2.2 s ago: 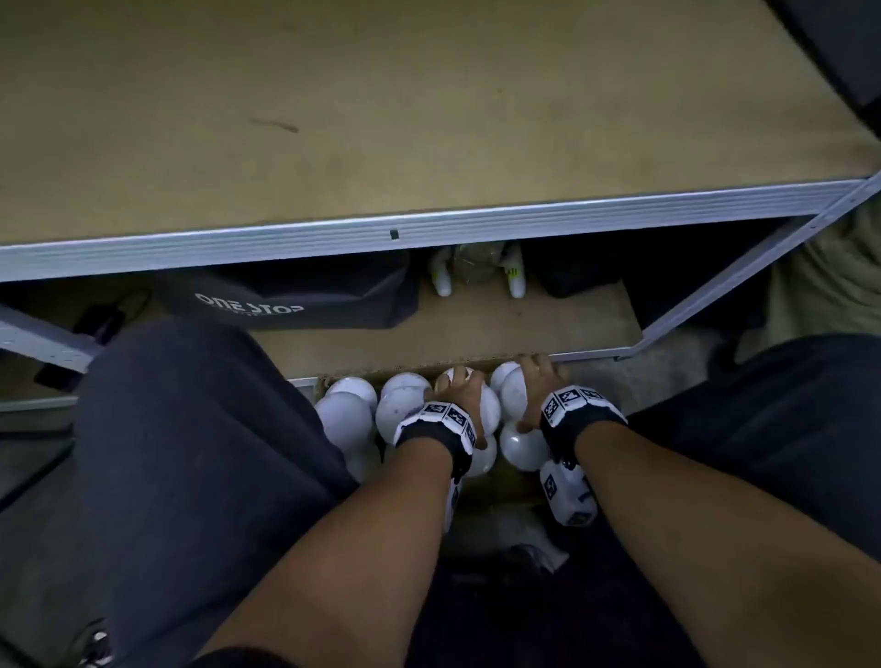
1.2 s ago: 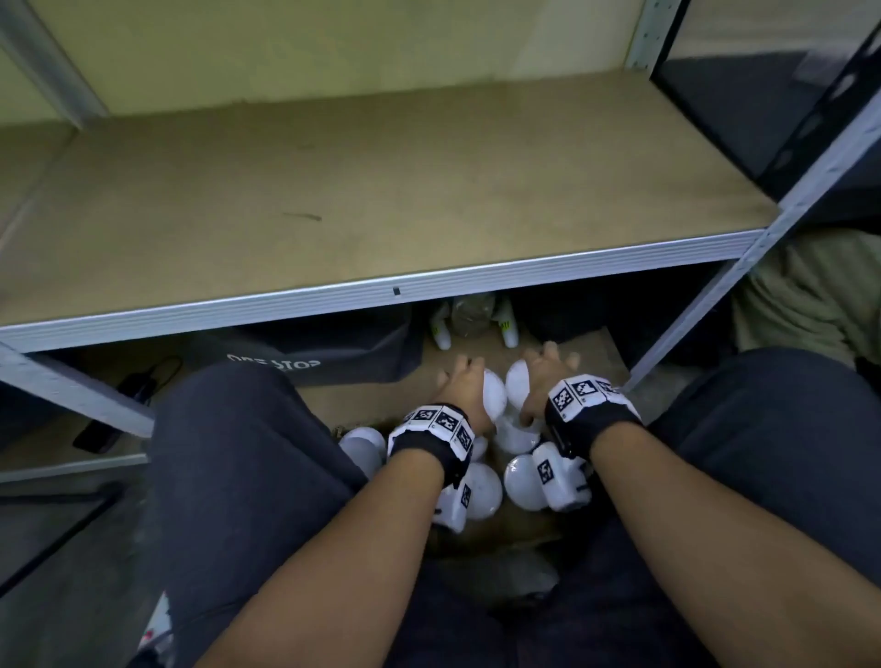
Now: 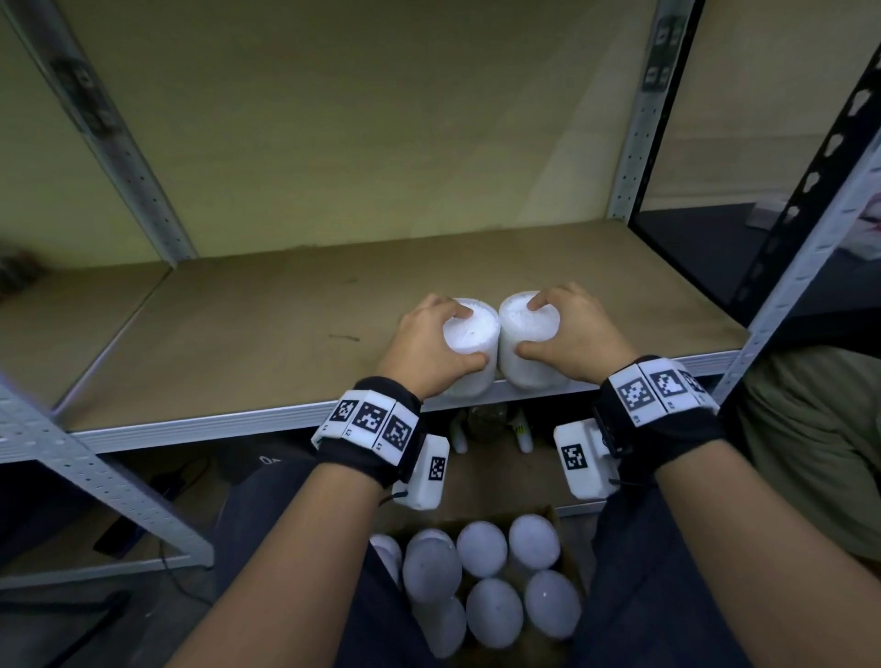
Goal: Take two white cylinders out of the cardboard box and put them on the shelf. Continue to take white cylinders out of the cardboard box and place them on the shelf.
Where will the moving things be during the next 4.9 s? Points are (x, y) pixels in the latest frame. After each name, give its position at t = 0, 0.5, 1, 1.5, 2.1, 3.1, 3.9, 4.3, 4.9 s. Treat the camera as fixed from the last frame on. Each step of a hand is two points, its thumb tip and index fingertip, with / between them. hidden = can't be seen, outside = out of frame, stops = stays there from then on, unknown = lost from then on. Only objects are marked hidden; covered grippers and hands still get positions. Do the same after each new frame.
white cylinder: (468, 346) (465, 342) (468, 339) (491, 304) (505, 250) (500, 219) stops
white cylinder: (530, 339) (530, 337) (531, 335) (545, 298) (547, 247) (543, 219) stops
left hand: (488, 355)/(472, 313) (485, 360)/(468, 304) (459, 335)/(471, 327) (484, 293)/(495, 288) (502, 236)/(508, 232) (506, 223)/(504, 201) (434, 379)/(436, 358) (394, 520)/(395, 486) (383, 587)/(372, 531)
right hand: (516, 349)/(529, 310) (522, 350)/(532, 300) (539, 332)/(531, 318) (553, 287)/(549, 276) (553, 228)/(554, 225) (542, 214)/(548, 186) (476, 362)/(474, 350) (437, 487)/(437, 470) (415, 609)/(409, 538)

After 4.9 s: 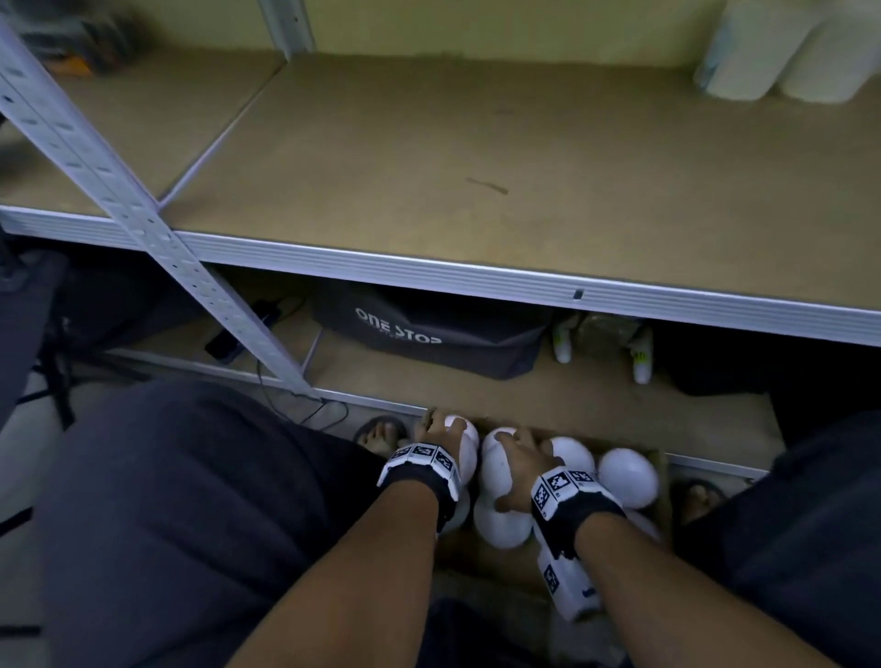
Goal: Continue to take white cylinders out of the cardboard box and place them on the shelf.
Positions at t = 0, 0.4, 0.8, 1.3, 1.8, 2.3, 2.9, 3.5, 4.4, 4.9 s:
white cylinder: (456, 449) (457, 446) (486, 411) (529, 320) (592, 221) (590, 208) (587, 181) (595, 95) (592, 47) (582, 50)
white cylinder: (501, 466) (499, 463) (531, 412) (616, 322) (687, 226) (677, 221) (678, 190) (666, 102) (662, 48) (662, 52)
left hand: (464, 476)/(460, 418) (464, 470)/(462, 423) (489, 458)/(490, 381) (548, 353)/(562, 250) (627, 236)/(623, 165) (615, 222)/(618, 141) (582, 161)/(611, 147) (593, 71)/(615, 65) (604, 35)/outside (631, 112)/(636, 65)
right hand: (492, 507)/(496, 435) (495, 499)/(495, 433) (519, 460)/(526, 388) (614, 368)/(621, 244) (687, 241)/(704, 163) (676, 224)/(697, 144) (738, 175)/(705, 155) (713, 73)/(689, 69) (689, 29)/outside (705, 126)/(701, 94)

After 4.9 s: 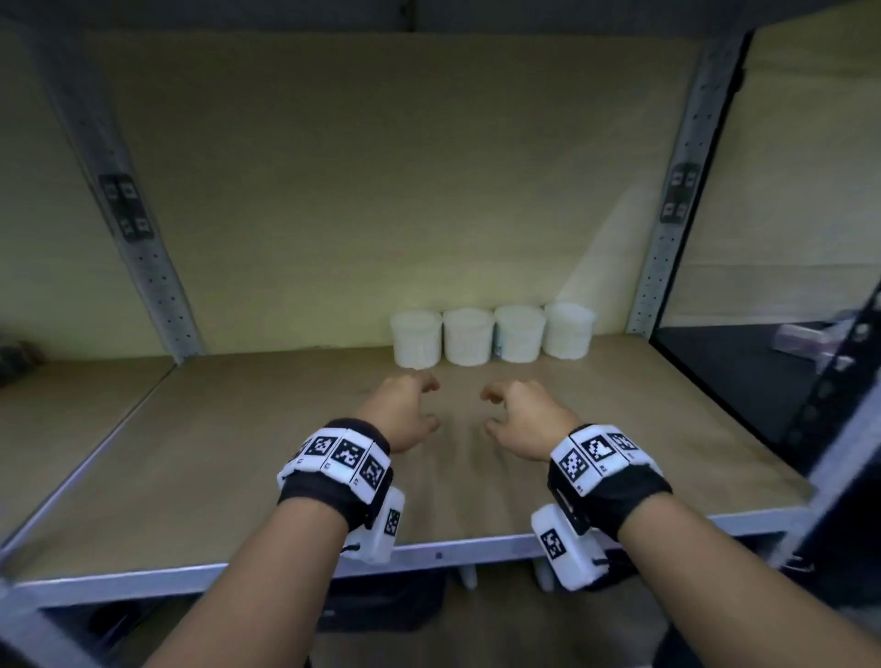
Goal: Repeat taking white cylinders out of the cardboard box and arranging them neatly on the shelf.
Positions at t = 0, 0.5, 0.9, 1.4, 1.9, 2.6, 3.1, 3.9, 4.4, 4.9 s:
white cylinder: outside outside outside outside outside outside outside (432, 513) (432, 521) (399, 487)
white cylinder: outside outside outside outside outside outside outside (504, 500) (508, 505) (469, 476)
left hand: (440, 415)/(438, 380) (509, 569)/(503, 536) outside/(512, 665) outside outside outside outside/(512, 569) (449, 507)/(434, 449) (450, 511)/(436, 454) (406, 470)/(408, 449)
right hand: (488, 418)/(483, 391) (561, 557)/(552, 538) outside outside outside outside outside/(554, 572) (481, 496)/(484, 436) (504, 490)/(508, 444) (479, 467)/(474, 447)

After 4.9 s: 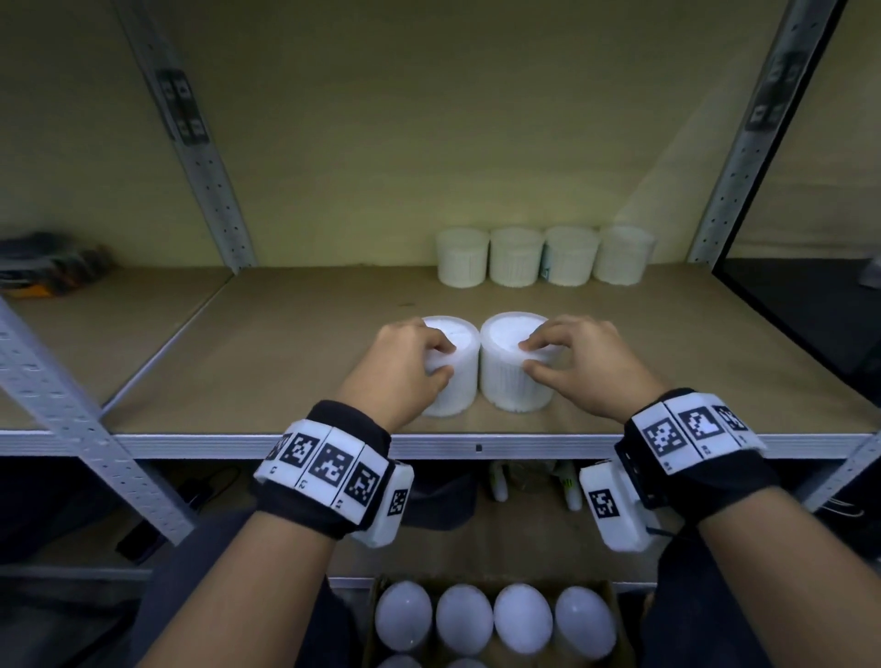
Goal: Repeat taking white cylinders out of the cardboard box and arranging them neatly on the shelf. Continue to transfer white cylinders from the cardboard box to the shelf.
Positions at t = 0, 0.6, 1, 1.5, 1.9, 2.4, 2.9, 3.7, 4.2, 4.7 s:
white cylinder: (447, 364) (376, 306) (358, 277) (364, 258) stops
white cylinder: (516, 361) (431, 302) (408, 272) (406, 258) stops
white cylinder: (399, 663) (399, 663) (399, 663) (399, 663) (399, 663) (399, 663) (399, 663) outside outside (418, 666)
white cylinder: (465, 664) (465, 664) (465, 664) (465, 664) (465, 664) (465, 664) (465, 664) outside outside outside
left hand: (452, 359)/(454, 342) (372, 301)/(376, 288) (353, 268)/(357, 259) (354, 247)/(361, 240) (365, 261)/(360, 230) (406, 313)/(404, 281) (442, 476)/(437, 456) outside/(426, 634) outside outside/(427, 623)
right hand: (524, 363)/(519, 346) (431, 295)/(429, 284) (405, 263)/(406, 258) (414, 248)/(415, 250) (412, 261)/(411, 234) (455, 307)/(453, 279) (476, 458)/(470, 458) outside/(456, 642) outside outside/(465, 637)

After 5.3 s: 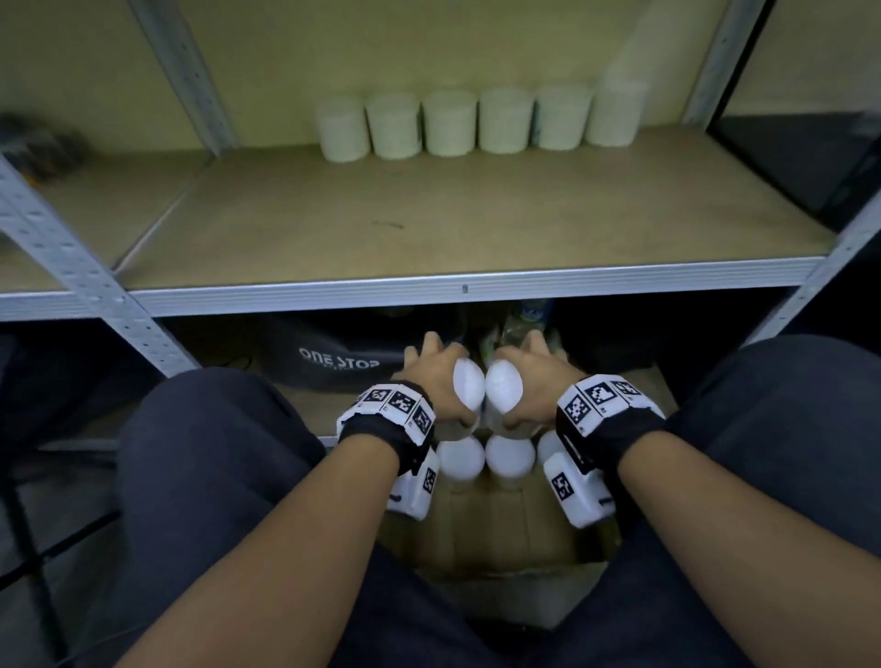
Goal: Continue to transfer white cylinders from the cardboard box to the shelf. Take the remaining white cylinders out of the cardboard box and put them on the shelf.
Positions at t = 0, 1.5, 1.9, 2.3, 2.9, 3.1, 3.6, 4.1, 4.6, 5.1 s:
white cylinder: (461, 390) (466, 214) (499, 202) (561, 173) (582, 140) (582, 143) (575, 144) stops
white cylinder: (511, 391) (532, 206) (568, 195) (626, 167) (637, 130) (636, 128) (641, 134) stops
left hand: (474, 424)/(466, 362) (460, 207)/(469, 193) (496, 192)/(507, 182) (562, 155)/(573, 148) (589, 118)/(593, 113) (588, 119)/(593, 112) (606, 140)/(600, 115) (591, 248)/(587, 229) (547, 380)/(542, 362) (528, 451)/(521, 420)
right hand: (503, 431)/(494, 369) (544, 207)/(530, 189) (572, 190)/(564, 175) (632, 159)/(627, 152) (648, 117)/(641, 114) (648, 112)/(640, 110) (643, 149)/(641, 125) (631, 241)/(627, 224) (593, 366)/(588, 355) (559, 446)/(564, 421)

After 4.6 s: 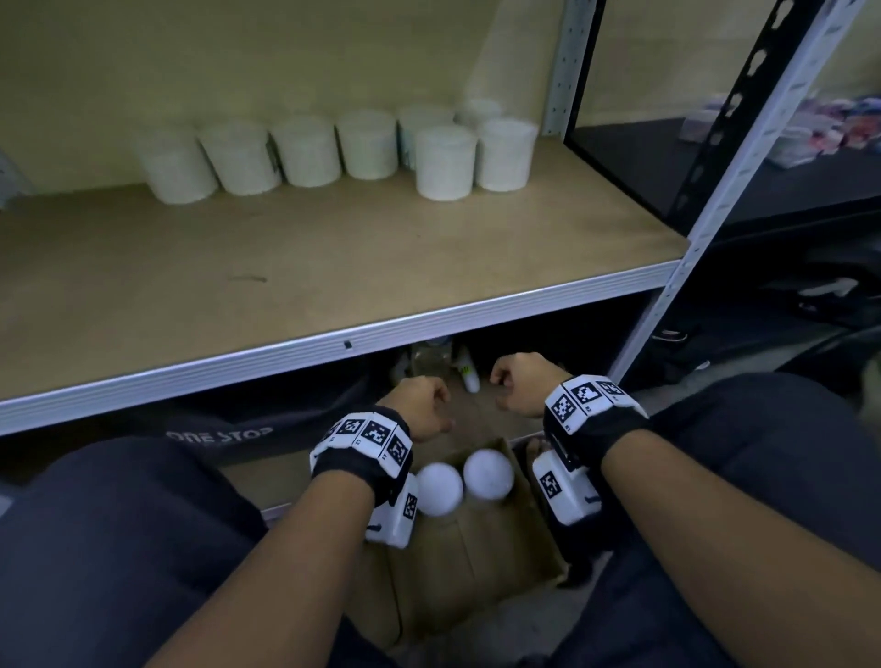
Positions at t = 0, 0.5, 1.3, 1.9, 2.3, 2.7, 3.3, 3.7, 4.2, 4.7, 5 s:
white cylinder: (438, 489) (443, 476) (441, 480) (450, 423) (419, 363) (321, 273) (312, 272) (308, 274) (307, 237) (308, 180) (308, 160)
white cylinder: (489, 474) (486, 485) (490, 499) (489, 418) (486, 332) (418, 261) (401, 271) (402, 267) (400, 250) (389, 211) (387, 195)
left hand: (456, 422)/(449, 401) (454, 489)/(442, 454) (445, 498)/(448, 464) (461, 462)/(449, 397) (441, 390)/(425, 300) (357, 297)/(323, 219) (344, 290)/(305, 227) (312, 270)/(317, 258) (303, 236)/(315, 228) (296, 178)/(312, 178) (299, 160)/(312, 161)
right hand: (499, 398)/(493, 386) (483, 475)/(485, 445) (482, 493)/(474, 458) (494, 448)/(480, 393) (482, 378)/(471, 276) (395, 283)/(391, 211) (376, 278)/(374, 213) (407, 248)/(393, 233) (391, 226)/(384, 213) (377, 175)/(376, 170) (373, 156)/(373, 154)

